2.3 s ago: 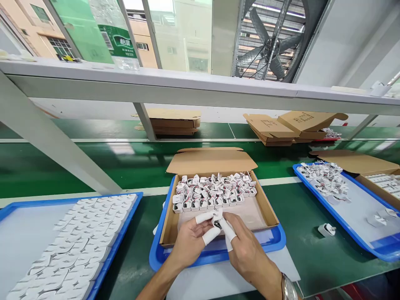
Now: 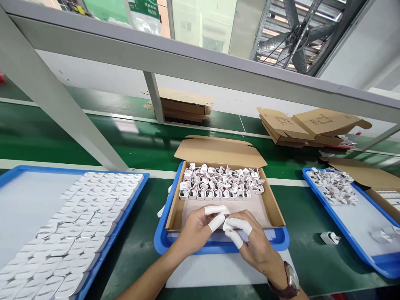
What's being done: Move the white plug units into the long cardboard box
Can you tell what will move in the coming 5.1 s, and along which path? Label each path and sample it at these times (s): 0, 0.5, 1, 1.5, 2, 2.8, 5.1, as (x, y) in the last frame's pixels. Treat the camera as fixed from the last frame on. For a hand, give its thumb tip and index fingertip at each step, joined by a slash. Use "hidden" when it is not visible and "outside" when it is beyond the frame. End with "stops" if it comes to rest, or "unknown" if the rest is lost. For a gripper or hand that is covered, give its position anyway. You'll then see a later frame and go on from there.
white plug unit: (227, 223) (225, 224) (228, 220) (227, 216) (229, 218) (227, 215) hidden
left hand: (227, 217)/(230, 211) (226, 218)/(231, 211) (229, 223)/(234, 212) (226, 224)/(234, 212) (226, 226)/(233, 214) (226, 219)/(230, 209) (57, 205)/(65, 195)
right hand: (232, 231)/(225, 223) (232, 230)/(226, 219) (232, 229)/(228, 216) (233, 222)/(231, 207) (234, 224)/(230, 211) (234, 216)/(230, 204) (231, 226)/(222, 224)

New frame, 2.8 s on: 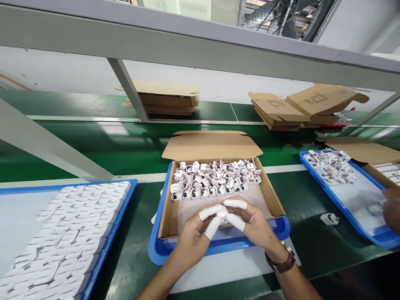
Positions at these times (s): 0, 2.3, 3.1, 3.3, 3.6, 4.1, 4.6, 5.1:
white plug unit: hidden hidden (249, 188) (242, 190) (213, 208) (206, 207) (209, 217) (207, 224)
left hand: (221, 221)/(225, 208) outside (207, 212)/(217, 207) (210, 211)/(213, 198) (214, 217)/(214, 198) (209, 218)/(205, 201) (209, 222)/(213, 208) (209, 220)/(213, 214)
right hand: (230, 216)/(225, 203) (227, 226)/(218, 225) (250, 193)/(250, 192) (256, 201)/(246, 199) (233, 217)/(213, 214) (218, 227)/(205, 213) (216, 218)/(208, 210) (218, 234)/(202, 233)

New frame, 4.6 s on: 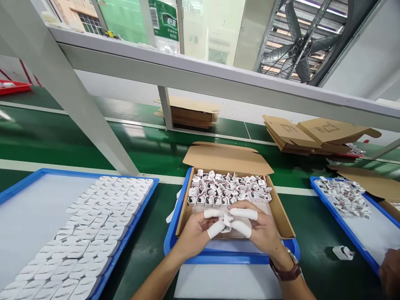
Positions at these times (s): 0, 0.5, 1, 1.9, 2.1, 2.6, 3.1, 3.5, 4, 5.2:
white plug unit: (227, 221) (224, 228) (225, 228) (227, 227) (226, 227) (224, 230) (226, 229) (225, 227) stops
left hand: (227, 226)/(230, 215) (226, 225)/(228, 221) (227, 227)/(230, 221) (224, 227)/(230, 217) (224, 228)/(229, 218) (224, 238)/(228, 217) (226, 240)/(229, 222) (225, 236)/(230, 224) (225, 237)/(231, 227) (224, 231)/(226, 220)
right hand: (235, 223)/(229, 213) (236, 238)/(221, 234) (237, 240)/(220, 235) (227, 233)/(225, 224) (226, 235)/(224, 225) unknown

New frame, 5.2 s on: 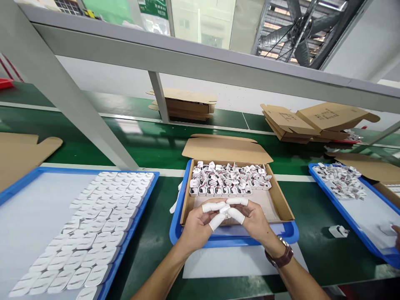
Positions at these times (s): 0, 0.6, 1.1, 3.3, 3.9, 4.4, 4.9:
blue tray of white plug units: (72, 227) (72, 227) (72, 227) hidden outside stops
left hand: (226, 216)/(228, 206) (227, 216)/(228, 207) (228, 228)/(225, 204) unknown

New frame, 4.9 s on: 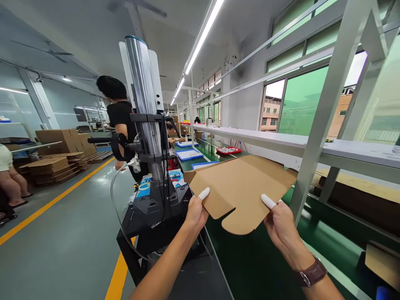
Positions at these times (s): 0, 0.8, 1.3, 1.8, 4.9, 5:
long cardboard box with white liner: (238, 190) (236, 238) (228, 222) (218, 213) (343, 279) (343, 279)
left hand: (207, 189)/(207, 183) (158, 231)/(163, 231) (175, 251)/(174, 244) (221, 265)/(213, 254) unknown
right hand: (267, 194)/(266, 188) (288, 237)/(281, 223) unknown

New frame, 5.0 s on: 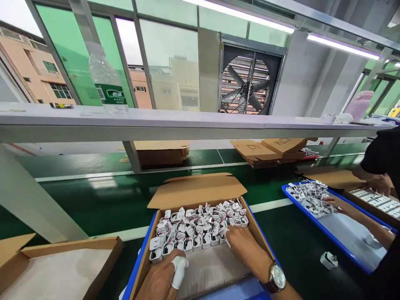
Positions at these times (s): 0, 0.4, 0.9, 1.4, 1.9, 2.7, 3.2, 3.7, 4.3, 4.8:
white plug unit: (225, 235) (224, 238) (173, 280) (190, 294) (189, 290) (187, 283) (186, 282) stops
left hand: (176, 268)/(184, 275) (172, 270)/(190, 251) (177, 271)/(190, 268) (188, 287)/(193, 276) unknown
right hand: (238, 239)/(229, 243) (230, 245)/(225, 248) (197, 267)/(194, 254) outside/(184, 291) (190, 299)/(190, 279) (194, 294)/(188, 282) (195, 291)/(186, 279) (194, 289)/(194, 257) (191, 286)/(189, 264) (189, 288)/(190, 262)

